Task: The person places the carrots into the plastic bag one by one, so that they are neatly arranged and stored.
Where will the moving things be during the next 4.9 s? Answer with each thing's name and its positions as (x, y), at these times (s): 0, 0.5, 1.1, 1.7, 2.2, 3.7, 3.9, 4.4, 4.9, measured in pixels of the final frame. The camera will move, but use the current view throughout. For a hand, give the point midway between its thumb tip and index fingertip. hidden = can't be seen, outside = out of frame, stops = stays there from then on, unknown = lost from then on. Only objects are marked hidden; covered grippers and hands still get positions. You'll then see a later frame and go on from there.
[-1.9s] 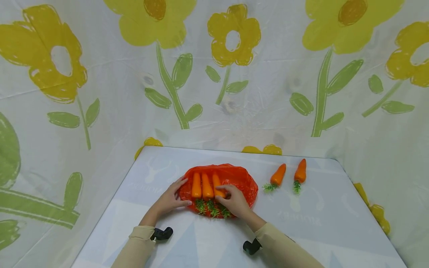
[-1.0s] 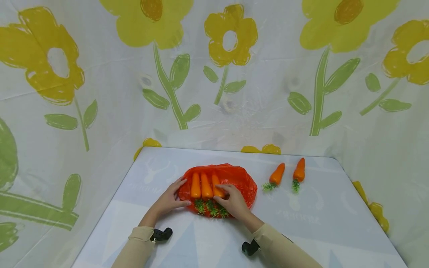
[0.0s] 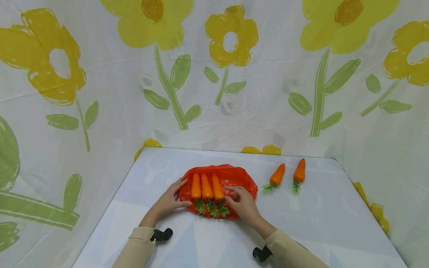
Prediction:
right hand: (223, 194) (230, 193) (240, 193) (249, 190) (256, 189) (277, 180) (277, 178) stops

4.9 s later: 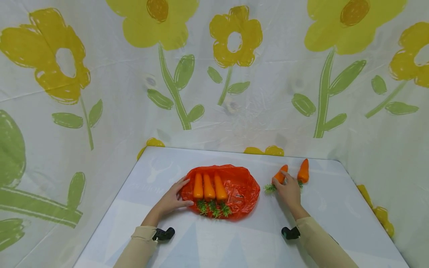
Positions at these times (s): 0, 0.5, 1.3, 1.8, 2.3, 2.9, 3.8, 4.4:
orange toy carrot with green leaves: (280, 176) (279, 177) (276, 181) (276, 182) (275, 182) (273, 182) (270, 182) (265, 181)
right hand: (278, 177) (275, 180) (273, 185) (273, 186) (272, 188) (271, 188) (266, 187) (263, 187)

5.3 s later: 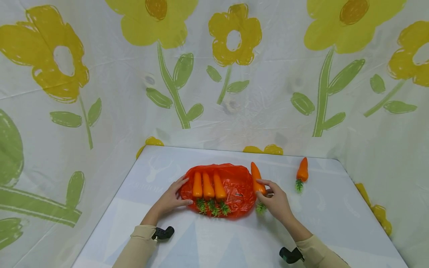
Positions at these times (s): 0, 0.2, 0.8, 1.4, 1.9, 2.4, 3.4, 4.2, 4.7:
orange toy carrot with green leaves: (258, 180) (256, 180) (252, 180) (245, 184) (241, 187) (237, 187) (230, 188) stops
right hand: (256, 188) (255, 188) (250, 189) (245, 193) (240, 196) (235, 194) (226, 194) (228, 193) (233, 191)

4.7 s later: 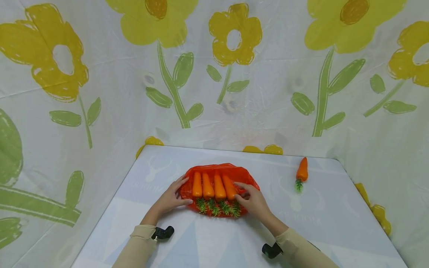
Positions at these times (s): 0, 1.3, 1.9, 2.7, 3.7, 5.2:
right hand: (233, 191) (252, 191) (264, 192) (276, 189) (291, 184) (302, 180)

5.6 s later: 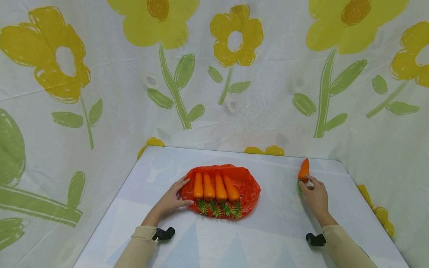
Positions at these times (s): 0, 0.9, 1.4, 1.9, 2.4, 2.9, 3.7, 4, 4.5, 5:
orange toy carrot with green leaves: (304, 172) (304, 172) (304, 172) (302, 174) (300, 178) (298, 179) (296, 182) (296, 182) stops
right hand: (303, 180) (305, 175) (302, 174) (300, 179) (297, 182) (296, 184) (294, 188) stops

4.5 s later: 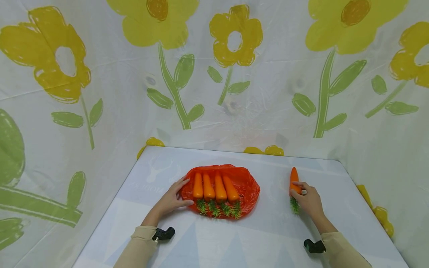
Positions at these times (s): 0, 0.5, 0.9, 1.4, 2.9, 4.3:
orange toy carrot with green leaves: (295, 182) (293, 183) (291, 183) (289, 183) (279, 184) (266, 186)
right hand: (293, 188) (290, 189) (289, 190) (287, 189) (277, 191) (265, 195)

